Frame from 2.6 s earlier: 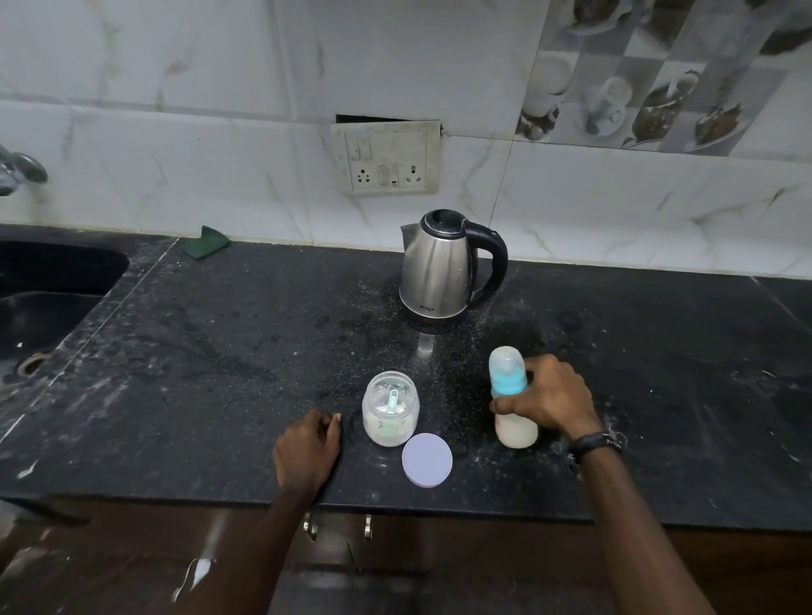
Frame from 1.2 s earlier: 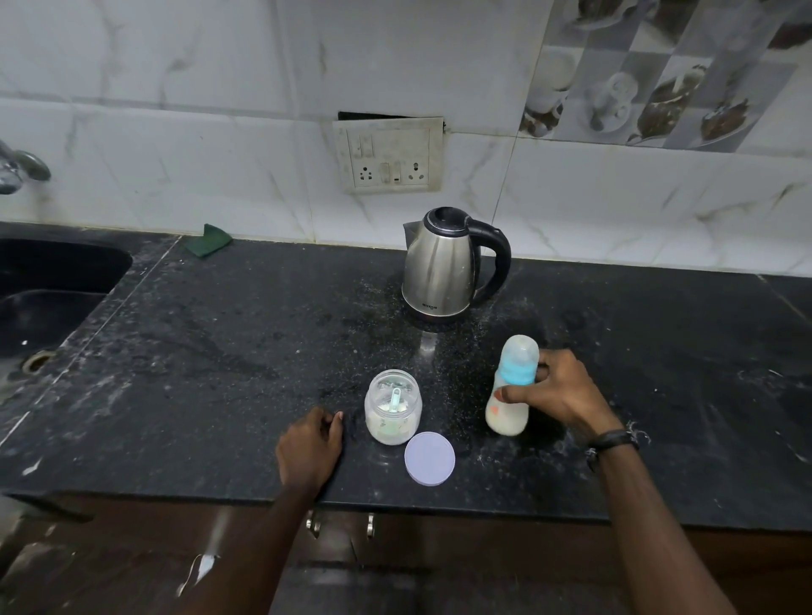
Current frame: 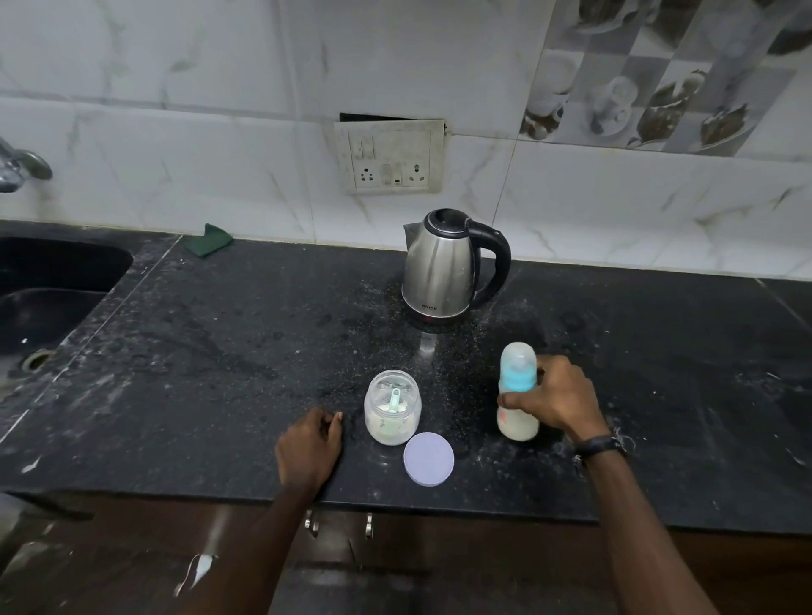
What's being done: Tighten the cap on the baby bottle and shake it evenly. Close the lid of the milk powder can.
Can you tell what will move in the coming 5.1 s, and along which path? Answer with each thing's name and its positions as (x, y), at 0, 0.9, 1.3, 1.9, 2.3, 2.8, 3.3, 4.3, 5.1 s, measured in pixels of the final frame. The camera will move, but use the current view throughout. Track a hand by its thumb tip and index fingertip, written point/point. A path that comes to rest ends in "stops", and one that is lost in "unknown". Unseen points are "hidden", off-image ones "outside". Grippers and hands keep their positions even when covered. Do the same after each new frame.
baby bottle with blue collar: (518, 392) (514, 385) (507, 392) (512, 389) (512, 392) (520, 393) (496, 328) (473, 316) (474, 319)
right hand: (497, 399)/(512, 379) (495, 392)/(510, 374) (489, 402)/(502, 381) (493, 396)/(508, 377) (496, 399)/(510, 380) (501, 405)/(514, 380) (476, 336)/(499, 322) (453, 322)/(480, 314) (444, 392)/(453, 383)

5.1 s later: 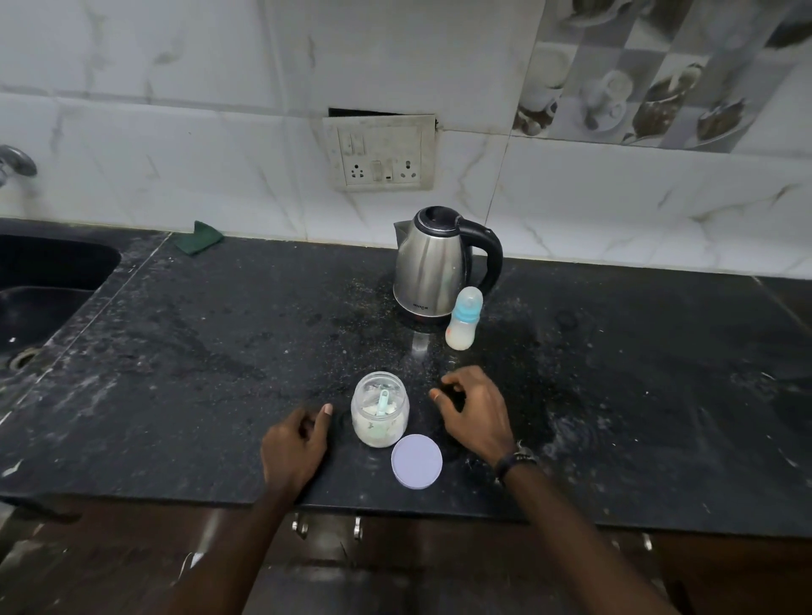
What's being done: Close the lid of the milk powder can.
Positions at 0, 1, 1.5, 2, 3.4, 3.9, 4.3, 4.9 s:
clear jar of milk powder: (379, 411) (381, 410) (381, 410) (377, 414) (377, 417) (380, 411) (381, 414) (393, 372)
round lavender lid: (416, 462) (441, 395) (384, 382) (378, 393) hidden (382, 396) (383, 396) (394, 351)
left hand: (326, 405)/(318, 431) (412, 443)/(355, 377) (412, 436)/(374, 382) (411, 432)/(369, 382) (401, 431)/(375, 402) (405, 443)/(367, 389) (405, 443)/(361, 389) (412, 397)/(378, 357)
right hand: (432, 394)/(442, 384) (421, 410)/(431, 366) (379, 404)/(402, 393) (377, 418)/(350, 374) (354, 384)/(377, 385) (366, 415)/(404, 391) (364, 415)/(406, 381) (434, 388)/(439, 400)

